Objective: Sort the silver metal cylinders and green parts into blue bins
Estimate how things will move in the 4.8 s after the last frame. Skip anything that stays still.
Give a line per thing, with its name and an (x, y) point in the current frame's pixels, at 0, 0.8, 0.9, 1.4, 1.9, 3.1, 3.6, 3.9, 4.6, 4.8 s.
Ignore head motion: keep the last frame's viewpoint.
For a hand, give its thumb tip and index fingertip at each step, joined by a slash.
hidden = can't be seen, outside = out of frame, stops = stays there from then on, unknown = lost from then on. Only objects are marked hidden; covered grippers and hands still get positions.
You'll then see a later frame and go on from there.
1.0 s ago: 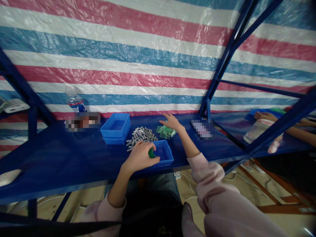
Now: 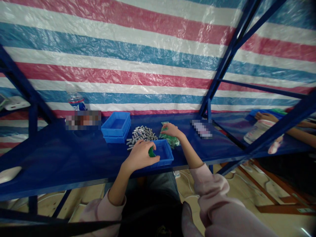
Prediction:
small green plastic bag: (165, 134) (165, 147) (164, 149) (157, 151) hidden hidden hidden hidden hidden hidden
small green plastic bag: hidden hidden hidden hidden (177, 143) (177, 143) (175, 142) (174, 142) (164, 151) (158, 151)
left hand: (158, 156)/(155, 152) (159, 157)/(156, 146) (159, 157)/(156, 146) (161, 158)/(157, 148) (160, 159)/(159, 145) (160, 156)/(157, 149) stops
right hand: (161, 132)/(161, 130) (167, 140)/(166, 142) (166, 143)/(165, 144) (159, 145)/(158, 142) (158, 144)/(154, 139) (177, 142)/(184, 137) (170, 144)/(175, 142) (173, 141)/(174, 144) (167, 147)/(165, 146) (163, 149)/(159, 148)

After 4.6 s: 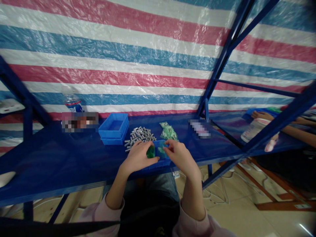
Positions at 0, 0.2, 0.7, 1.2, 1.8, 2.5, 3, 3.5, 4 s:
small green plastic bag: hidden (176, 144) (176, 144) (176, 144) (176, 144) (180, 140) (175, 140) (157, 150) hidden
left hand: (158, 158)/(154, 150) (157, 157)/(154, 151) (158, 158)/(158, 145) stops
right hand: (165, 147)/(163, 146) (161, 150)/(157, 149) (159, 149)/(154, 152) (158, 150)/(151, 153) (175, 144)/(180, 139) (177, 142)/(179, 133) (173, 140)/(174, 132) (160, 148)/(158, 141) (160, 149)/(155, 140)

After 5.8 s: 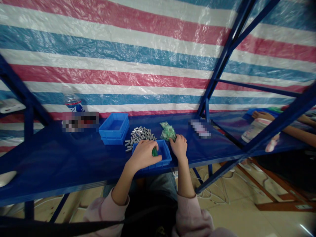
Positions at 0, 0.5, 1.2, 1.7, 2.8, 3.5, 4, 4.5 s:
small green plastic bag: (172, 138) (174, 135) (169, 140) (162, 146) hidden hidden hidden hidden
right hand: (172, 138)/(175, 135) (174, 135)/(177, 133) (168, 143)/(166, 138) (166, 146)/(164, 138) (163, 151)/(159, 149) (167, 134)/(167, 129) (167, 139)/(166, 132) (171, 141)/(170, 135)

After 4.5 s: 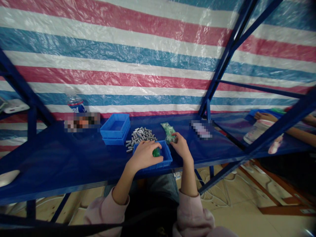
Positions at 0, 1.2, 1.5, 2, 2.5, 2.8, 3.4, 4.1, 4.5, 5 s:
small green plastic bag: (171, 138) (159, 151) hidden hidden hidden hidden hidden hidden hidden hidden
small green plastic bag: hidden hidden hidden hidden hidden (171, 135) (170, 136) (170, 136) (171, 138) (166, 147)
right hand: (172, 142)/(171, 136) (166, 152)/(160, 149) (165, 153)/(160, 150) (165, 152)/(159, 151) (171, 135)/(169, 134) (181, 133)/(181, 130) (167, 141)/(165, 135) (171, 139)/(168, 137) (173, 136)/(172, 136) (171, 145)/(169, 143)

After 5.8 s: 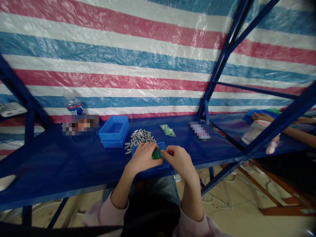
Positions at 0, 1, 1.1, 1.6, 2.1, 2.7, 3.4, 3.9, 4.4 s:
small green plastic bag: hidden hidden hidden hidden (167, 140) (174, 139) (165, 148) (169, 146) (160, 153)
small green plastic bag: (164, 128) (164, 128) (164, 128) (163, 130) (162, 138) stops
right hand: (164, 151)/(167, 158) (163, 138)/(161, 146) (166, 129)/(163, 132) (165, 136)/(161, 129) (165, 144)/(163, 135) (176, 139)/(173, 138) (168, 147)/(167, 145) (172, 140)/(173, 145) (164, 151)/(164, 154)

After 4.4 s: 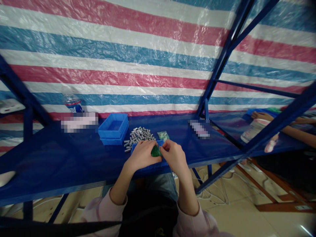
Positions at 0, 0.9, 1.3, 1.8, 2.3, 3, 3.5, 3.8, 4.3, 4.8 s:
small green plastic bag: (166, 140) (166, 140) (166, 140) (167, 141) (168, 142) (167, 141) (161, 150) (159, 151) hidden hidden
left hand: (160, 157)/(158, 150) (162, 156)/(158, 150) (161, 156)/(158, 151) (161, 157)/(158, 151) (161, 156)/(158, 151) (160, 156)/(159, 151) (160, 156)/(158, 150) (160, 156)/(158, 150) (160, 158)/(161, 143) (162, 157)/(160, 150)
right hand: (163, 148)/(163, 151) (168, 138)/(170, 131) (166, 144)/(165, 135) (166, 144)/(166, 138) (169, 144)/(167, 139) (168, 140)/(168, 139) (164, 146)/(164, 147) (163, 147)/(163, 153) (162, 151)/(163, 160) (162, 145)/(162, 152)

